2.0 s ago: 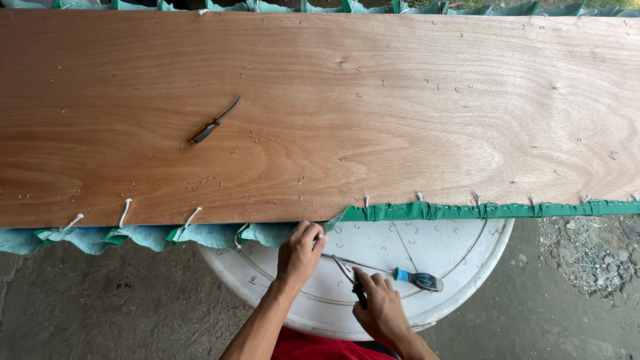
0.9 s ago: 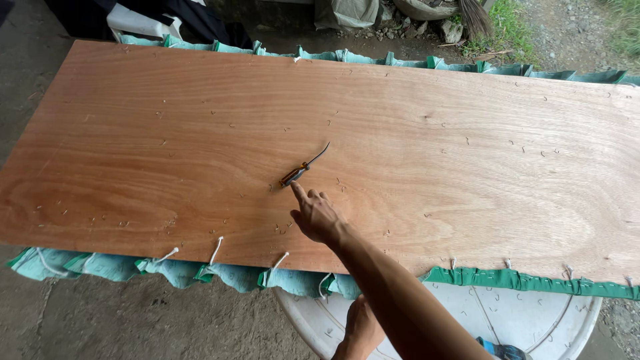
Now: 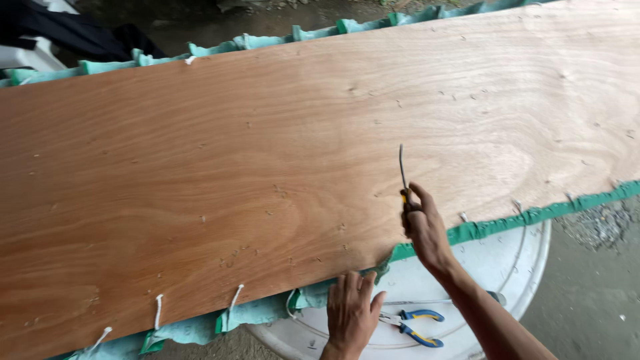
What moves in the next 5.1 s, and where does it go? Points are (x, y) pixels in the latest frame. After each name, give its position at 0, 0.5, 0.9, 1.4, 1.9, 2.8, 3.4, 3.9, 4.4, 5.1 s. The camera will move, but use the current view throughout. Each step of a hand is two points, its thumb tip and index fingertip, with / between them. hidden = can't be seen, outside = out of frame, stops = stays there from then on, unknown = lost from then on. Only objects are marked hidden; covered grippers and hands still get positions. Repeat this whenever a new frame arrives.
bent screwdriver with amber and black handle: (406, 194) (432, 296) (423, 290) (419, 280) (411, 261) (406, 267) (421, 271) (411, 263) (409, 266) (439, 264)
left hand: (384, 296)/(373, 274) (394, 268)/(384, 268) (399, 274)/(387, 275) (394, 253)/(390, 237) (393, 250)/(397, 233) (392, 252)/(395, 229) (393, 253)/(396, 235) (400, 256)/(399, 234) (395, 256)/(395, 233) (401, 256)/(407, 230)
right hand: (414, 212)/(410, 183) (435, 310)/(438, 281) (428, 302)/(428, 272) (424, 294)/(419, 268) (425, 289)/(416, 262) (403, 290)/(409, 261) (427, 293)/(423, 266) (414, 291)/(415, 259) (407, 285)/(414, 258) (447, 282)/(443, 261)

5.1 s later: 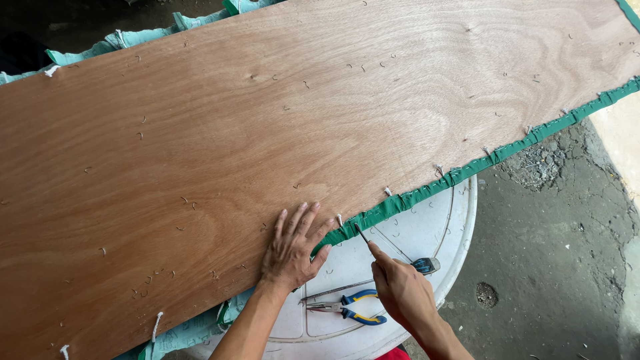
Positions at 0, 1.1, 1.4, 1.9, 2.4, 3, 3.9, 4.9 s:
bent screwdriver with amber and black handle: (370, 247) (368, 257) (366, 257) (364, 244) (358, 251) (361, 247) (360, 244) (383, 218)
left hand: (330, 247)/(333, 218) (333, 247)/(336, 218) (334, 248)/(335, 218) (333, 246)/(335, 217) (334, 250)/(335, 218) (334, 250)/(335, 220) (335, 251)/(335, 219) (338, 250)/(322, 245)
right hand: (375, 265)/(372, 243) (370, 262)/(369, 244) (370, 281)/(371, 251) (373, 262)/(368, 245) (355, 269)/(359, 244) (366, 266)/(361, 245) (356, 269)/(358, 241) (380, 235)/(386, 208)

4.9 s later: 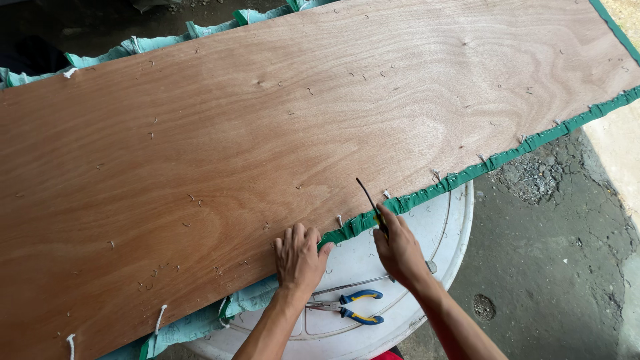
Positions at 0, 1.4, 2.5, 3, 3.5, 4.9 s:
blue and yellow needle-nose pliers: (346, 307) (355, 304) (350, 267) (351, 262) (347, 258) (361, 258)
bent screwdriver with amber and black handle: (378, 215) (362, 181) stops
right hand: (375, 231)/(380, 205) (364, 317)/(365, 307) (352, 272)/(338, 258) (353, 267)/(333, 256) (346, 259)/(335, 248) (355, 262)/(345, 255)

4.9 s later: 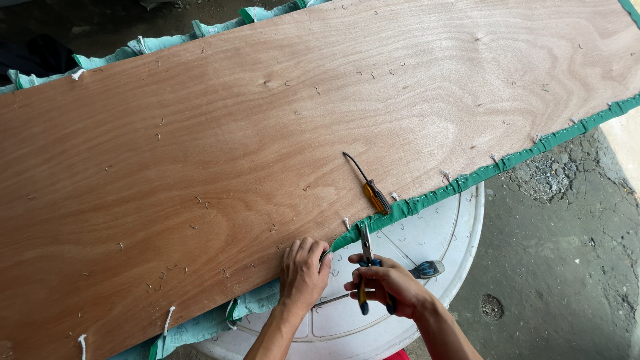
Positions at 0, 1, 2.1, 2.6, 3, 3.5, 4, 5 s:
blue and yellow needle-nose pliers: (369, 265) (357, 280) (345, 265) (348, 272) (362, 277) (401, 246) (362, 274) (247, 247)
bent screwdriver with amber and black handle: (370, 187) (370, 187) (370, 187) (370, 187) (370, 187) (370, 187) (370, 187) (382, 255)
left hand: (331, 256)/(326, 252) (332, 249)/(324, 253) (334, 273)/(329, 265) (332, 268)/(326, 267) (333, 261)/(333, 257) (352, 273)/(354, 270) (342, 258)/(350, 255) (306, 213)/(294, 188)
right hand: (363, 269)/(352, 261) (352, 290)/(342, 273) (342, 275)/(345, 261) (334, 277)/(336, 283) (371, 266)/(346, 272) (394, 259)/(392, 236) (362, 289)/(358, 260) (382, 259)/(383, 243)

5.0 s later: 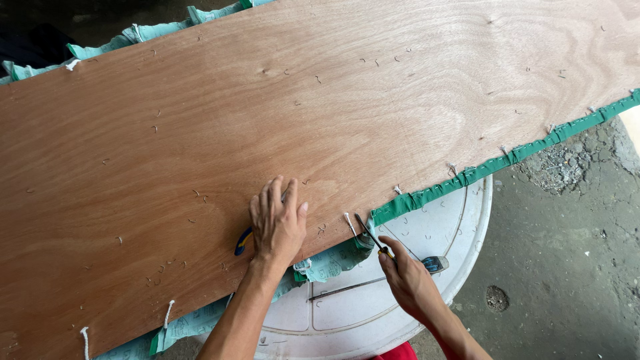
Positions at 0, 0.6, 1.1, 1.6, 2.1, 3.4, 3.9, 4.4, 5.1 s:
blue and yellow needle-nose pliers: (245, 238) (267, 221) (267, 221) (267, 221) (267, 221) (363, 277) (357, 265) (377, 278) (412, 161)
bent screwdriver with amber and black handle: (382, 249) (367, 242) (360, 235) (362, 238) (355, 242) (365, 174) stops
left hand: (305, 205)/(293, 179) (340, 212)/(337, 189) (337, 207)/(334, 185) (338, 207)/(334, 187) (334, 206)/(333, 187) (347, 236)/(338, 233) (320, 242)/(314, 236) (357, 236)/(348, 236) (376, 265)/(375, 273)
right hand: (382, 253)/(384, 236) (376, 260)/(371, 240) (368, 264)/(366, 238) (375, 269)/(370, 244) (364, 244)/(354, 231) (359, 294)/(348, 270) (352, 283)/(341, 264) (372, 290)/(368, 261) (399, 178)/(422, 147)

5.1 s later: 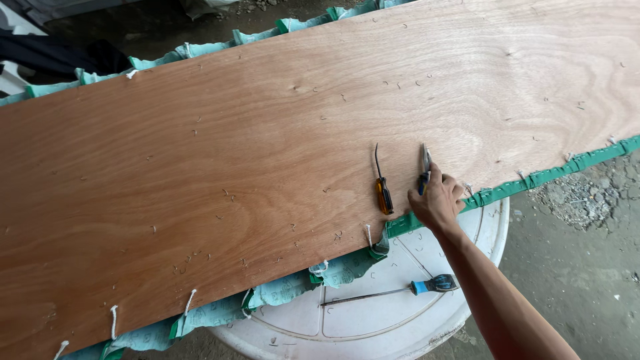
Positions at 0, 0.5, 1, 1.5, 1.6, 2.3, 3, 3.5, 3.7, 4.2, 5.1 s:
bent screwdriver with amber and black handle: (382, 185) (379, 179) (417, 259) (409, 251) (407, 246) (393, 238) (389, 238) (398, 261) (393, 251) (416, 244) (412, 242)
left hand: (385, 265)/(384, 274) (346, 261)/(341, 256) (386, 248)/(372, 235) (375, 228)/(368, 218) (373, 227)/(367, 218) (369, 230)/(381, 211) (369, 229)/(380, 208) (371, 227)/(377, 202) (375, 228)/(376, 203) (375, 230)/(378, 211) (375, 232)/(377, 209)
right hand: (412, 193)/(435, 163) (375, 182)/(380, 158) (406, 242)/(403, 229) (407, 266)/(407, 242) (408, 265)/(407, 241) (404, 264)/(398, 239) (382, 261)/(389, 233) (386, 257)/(398, 251) (396, 248)/(382, 252) (416, 264)/(416, 247) (412, 265)/(412, 246)

